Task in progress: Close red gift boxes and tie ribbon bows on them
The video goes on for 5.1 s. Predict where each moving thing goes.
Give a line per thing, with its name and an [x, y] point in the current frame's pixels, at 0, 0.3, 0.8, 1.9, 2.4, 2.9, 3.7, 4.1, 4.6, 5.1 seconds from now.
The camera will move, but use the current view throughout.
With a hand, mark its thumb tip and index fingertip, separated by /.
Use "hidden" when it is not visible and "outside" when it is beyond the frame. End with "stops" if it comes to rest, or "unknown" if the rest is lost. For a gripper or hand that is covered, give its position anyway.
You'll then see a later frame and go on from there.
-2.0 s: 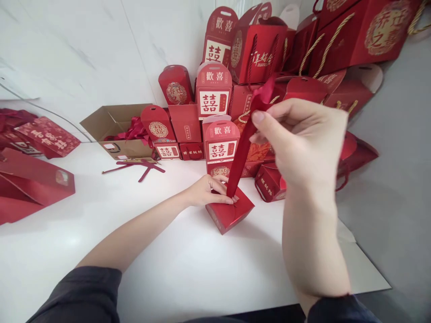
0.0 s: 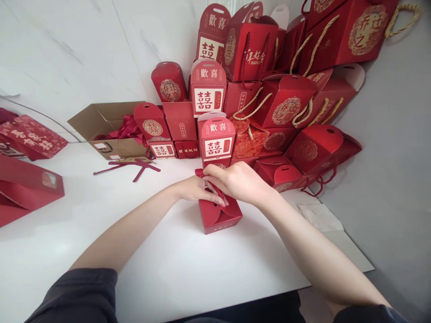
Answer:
red satin ribbon: [212, 184] [225, 183] [201, 184] [223, 188] [225, 191] [224, 191] [223, 194] [222, 194] [223, 196] [225, 192]
left hand: [223, 205]/[227, 204] [225, 206]/[220, 208] [215, 191]/[204, 190] [225, 205]/[224, 211] [225, 192]/[225, 210] [225, 192]/[226, 209] [223, 204]/[224, 211] [223, 190]/[226, 199] [227, 204]/[227, 204] [224, 189]/[228, 187]
right hand: [210, 177]/[209, 177] [241, 189]/[244, 194] [190, 189]/[190, 190] [241, 194]/[239, 187] [232, 195]/[233, 195] [233, 187]/[235, 200] [233, 196]/[230, 199] [233, 210]/[231, 211] [232, 200]/[234, 202] [232, 188]/[228, 191]

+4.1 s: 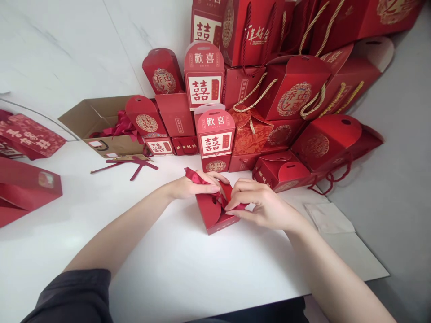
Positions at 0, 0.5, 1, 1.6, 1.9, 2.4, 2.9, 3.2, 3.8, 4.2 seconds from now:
small red gift box: [218, 211] [221, 212] [220, 209] [221, 205] [222, 204] [222, 205] [221, 206] [221, 206] [221, 203] [220, 202]
red satin ribbon: [220, 196] [221, 198] [223, 193] [224, 192] [227, 187] [226, 190] [227, 190] [225, 189] [221, 193] [220, 194]
left hand: [221, 191]/[224, 201] [225, 207]/[225, 206] [222, 190]/[227, 188] [222, 191]/[225, 190] [222, 190]/[224, 191] [222, 190]/[226, 189] [222, 192]/[228, 191] [222, 193]/[225, 186] [204, 190]/[198, 196] [184, 209]/[173, 214]
right hand: [232, 213]/[230, 215] [231, 203]/[233, 205] [231, 189]/[227, 191] [237, 190]/[233, 181] [263, 174]/[257, 169] [281, 155]/[243, 175] [232, 188]/[231, 203] [230, 190]/[235, 199] [240, 194]/[253, 201] [246, 187]/[246, 200]

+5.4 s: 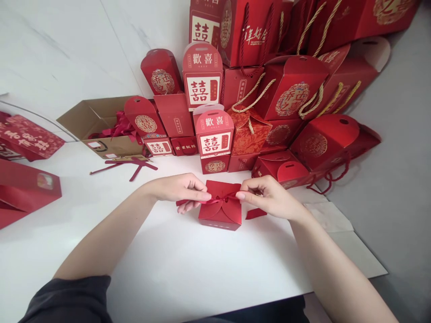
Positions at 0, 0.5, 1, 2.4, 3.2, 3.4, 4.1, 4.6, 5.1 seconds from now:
red satin ribbon: [221, 199] [216, 201] [217, 197] [209, 198] [215, 195] [215, 196] [210, 194] [213, 191] [220, 194]
left hand: [210, 201]/[195, 207] [189, 210]/[186, 215] [201, 206]/[205, 207] [220, 207]/[216, 201] [218, 192]/[209, 187] [217, 193]/[209, 189] [219, 201]/[211, 189] [210, 193]/[217, 189] [213, 185]/[215, 189]
right hand: [237, 194]/[249, 205] [236, 199]/[246, 207] [235, 197]/[243, 206] [221, 198]/[211, 194] [226, 183]/[225, 188] [216, 196]/[219, 188] [225, 194]/[216, 198] [225, 197]/[216, 197] [221, 189]/[216, 188]

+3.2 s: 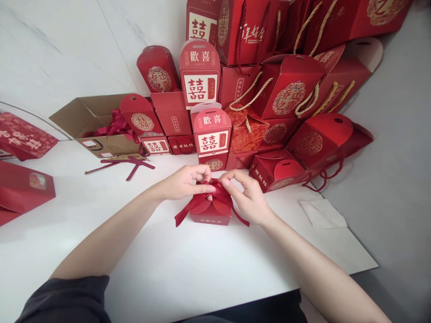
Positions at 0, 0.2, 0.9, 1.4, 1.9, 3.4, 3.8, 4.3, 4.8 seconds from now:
small red gift box: [211, 205] [212, 206] [211, 206] [213, 208] [213, 205] [214, 193] stops
red satin ribbon: [213, 194] [212, 195] [208, 193] [211, 189] [218, 192] [213, 182] stops
left hand: [216, 190]/[206, 186] [215, 191]/[207, 187] [217, 199]/[208, 188] [207, 191]/[215, 187] [211, 184]/[212, 187] [193, 182]/[194, 181] [196, 170]/[203, 168] [196, 178]/[204, 179] [194, 175]/[202, 179]
right hand: [224, 181]/[223, 186] [213, 194]/[217, 186] [223, 192]/[214, 197] [222, 195]/[213, 196] [218, 188]/[214, 187] [237, 181]/[239, 186] [237, 174]/[232, 170] [232, 181]/[229, 183] [232, 182]/[230, 183]

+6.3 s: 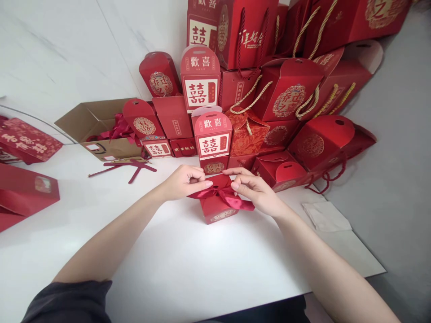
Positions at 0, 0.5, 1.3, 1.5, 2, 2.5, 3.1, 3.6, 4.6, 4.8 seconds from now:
small red gift box: [218, 199] [221, 199] [223, 199] [220, 199] [212, 205] [214, 208] [217, 211] [214, 208] [208, 206] [206, 207]
red satin ribbon: [220, 192] [220, 192] [220, 191] [210, 196] [215, 198] [219, 205] [218, 206] [213, 201] [207, 201] [207, 200]
left hand: [213, 186]/[195, 192] [213, 183]/[196, 190] [216, 183]/[197, 192] [216, 186]/[199, 194] [216, 192]/[193, 190] [217, 204]/[196, 196] [220, 214]/[192, 205] [210, 207]/[189, 199] [195, 200]/[181, 197] [198, 191]/[186, 198]
right hand: [232, 185]/[237, 196] [233, 188]/[233, 183] [244, 189]/[254, 195] [220, 217]/[222, 214] [221, 220]/[211, 220] [239, 200]/[229, 202] [227, 191]/[230, 203] [225, 194]/[233, 205] [229, 197]/[234, 205] [233, 187]/[225, 182]

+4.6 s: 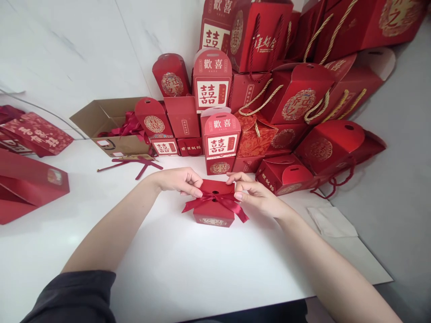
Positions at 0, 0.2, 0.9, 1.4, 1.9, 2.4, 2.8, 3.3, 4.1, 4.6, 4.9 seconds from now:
small red gift box: [215, 204] [212, 204] [211, 204] [212, 205] [209, 221] [214, 194] [211, 196] [211, 195] [218, 200] [221, 206] [220, 204]
red satin ribbon: [214, 198] [214, 198] [215, 198] [214, 197] [205, 213] [210, 186] [212, 184] [214, 184] [217, 192] [222, 199] [219, 198]
left hand: [203, 197]/[188, 193] [206, 188]/[193, 195] [215, 196]/[198, 192] [210, 192]/[189, 195] [206, 203]/[189, 204] [205, 185]/[190, 196] [209, 183]/[191, 194] [208, 182]/[187, 190] [208, 202]/[198, 194] [214, 207]/[205, 200] [210, 207]/[199, 201]
right hand: [236, 195]/[240, 204] [240, 185]/[233, 180] [223, 223]/[217, 226] [247, 179]/[239, 185] [239, 222]/[239, 239] [226, 200]/[235, 194] [218, 200]/[213, 194] [217, 208]/[213, 210] [238, 179]/[231, 170] [239, 182]/[230, 196] [236, 192]/[239, 204]

